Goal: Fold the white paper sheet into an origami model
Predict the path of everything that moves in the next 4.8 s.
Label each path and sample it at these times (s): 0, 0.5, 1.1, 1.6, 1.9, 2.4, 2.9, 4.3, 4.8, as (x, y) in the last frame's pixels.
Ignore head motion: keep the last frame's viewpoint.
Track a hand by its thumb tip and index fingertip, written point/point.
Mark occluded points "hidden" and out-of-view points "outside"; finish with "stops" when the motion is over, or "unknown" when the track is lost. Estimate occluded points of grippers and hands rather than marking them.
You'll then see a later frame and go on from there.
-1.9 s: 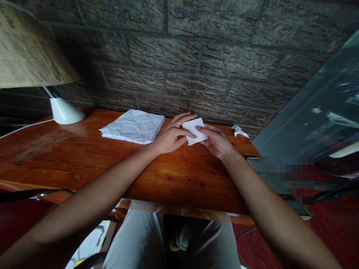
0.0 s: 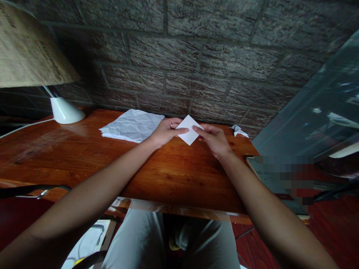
left hand: (191, 130)/(188, 125) (186, 123)/(183, 120) (180, 127)/(183, 113) (188, 125)/(186, 122) (189, 128)/(187, 124) (191, 137)/(192, 124) (191, 138)/(189, 121) (190, 129)/(187, 124) (191, 132)/(190, 130)
right hand: (192, 127)/(191, 127) (194, 124)/(194, 129) (195, 128)/(196, 126) (199, 122)/(196, 117) (192, 127)/(192, 125) (193, 126)/(196, 123) (191, 130)/(192, 124) stops

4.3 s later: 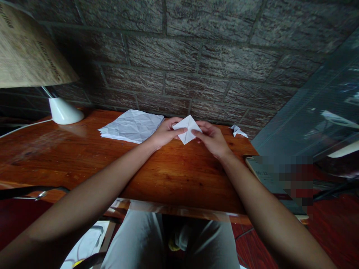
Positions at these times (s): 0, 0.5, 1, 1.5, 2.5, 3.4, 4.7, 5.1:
white paper folded into a small square: (187, 130) (188, 132) (189, 136) (186, 133) (185, 127) (189, 124) (183, 121) (184, 123)
left hand: (189, 130)/(186, 124) (191, 133)/(190, 130) (193, 137)/(192, 133) (189, 126)/(189, 129) (189, 126)/(185, 126) (188, 127)/(186, 124) (185, 121)/(181, 122) (186, 124)/(184, 122)
right hand: (191, 131)/(191, 125) (190, 130)/(189, 125) (189, 134)/(190, 129) (183, 140)/(186, 131) (189, 130)/(192, 127) (192, 127)/(193, 126) (188, 135)/(193, 120) (186, 136)/(184, 132)

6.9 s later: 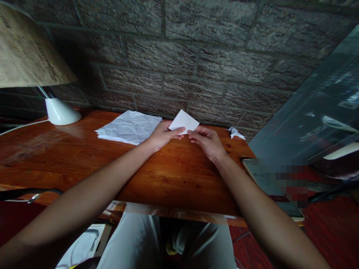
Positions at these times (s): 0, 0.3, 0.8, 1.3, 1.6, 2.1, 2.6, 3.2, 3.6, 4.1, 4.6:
white paper folded into a small square: (183, 123) (184, 121) (185, 123) (185, 123) (185, 122) (186, 123) (188, 123) (192, 120) (193, 131) (193, 129) (191, 132)
left hand: (187, 129)/(185, 129) (187, 131)/(184, 126) (189, 127)/(182, 125) (189, 133)/(185, 120) (188, 128)/(184, 117) (188, 127)/(181, 118) (188, 128)/(183, 117) (187, 126)/(183, 123) (187, 130)/(185, 130) stops
right hand: (187, 133)/(188, 132) (188, 132)/(190, 130) (185, 132)/(187, 136) (188, 129)/(190, 135) (188, 127)/(188, 135) (185, 131)/(187, 139) (185, 130)/(187, 137) (187, 129)/(188, 129) (187, 133)/(188, 129) (194, 132)/(191, 122) (185, 133)/(186, 133)

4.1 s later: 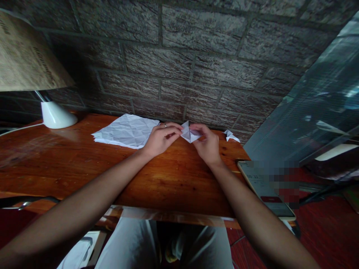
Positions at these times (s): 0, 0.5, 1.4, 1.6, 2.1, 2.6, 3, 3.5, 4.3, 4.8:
white paper folded into a small square: (189, 133) (187, 135) (186, 140) (188, 138) (187, 139) (188, 139) (188, 136) (188, 137) (191, 134) (184, 143)
left hand: (182, 134)/(182, 136) (185, 133)/(181, 136) (185, 133)/(178, 142) (186, 133)/(178, 142) (186, 134)/(178, 143) (185, 137)/(182, 141) (185, 141)/(186, 137) (185, 142)/(186, 137) (185, 143)/(187, 132) (185, 135)/(183, 129)
right hand: (191, 136)/(188, 126) (181, 137)/(183, 136) (182, 137)/(181, 138) (184, 136)/(183, 138) (184, 137)/(182, 137) (184, 136)/(184, 135) (184, 134)/(186, 133) (185, 132)/(183, 133) (189, 129)/(189, 129) (180, 139)/(182, 136)

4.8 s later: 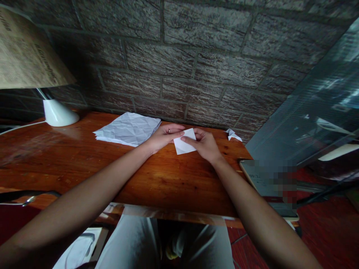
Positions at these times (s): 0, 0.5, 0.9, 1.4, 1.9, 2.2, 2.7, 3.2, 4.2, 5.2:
white paper folded into a small square: (185, 141) (182, 135) (182, 138) (180, 135) (178, 136) (178, 132) (178, 131) (179, 132) stops
left hand: (186, 134)/(185, 128) (182, 128)/(178, 127) (186, 134)/(184, 132) (183, 127)/(182, 128) (181, 122)/(181, 129) stops
right hand: (181, 138)/(183, 134) (187, 131)/(192, 135) (184, 133)/(190, 137) (187, 133)/(186, 134) (180, 142)/(178, 136) (189, 127)/(191, 127) (186, 130)/(186, 135) (183, 135)/(184, 133) (183, 135)/(186, 133) (183, 135)/(183, 130)

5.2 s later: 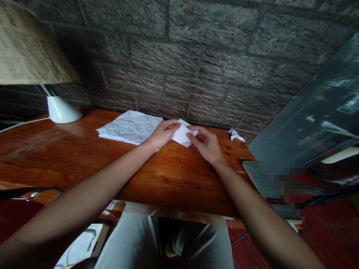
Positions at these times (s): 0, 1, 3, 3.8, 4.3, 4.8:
right hand: (186, 134)/(186, 129) (187, 140)/(178, 132) unknown

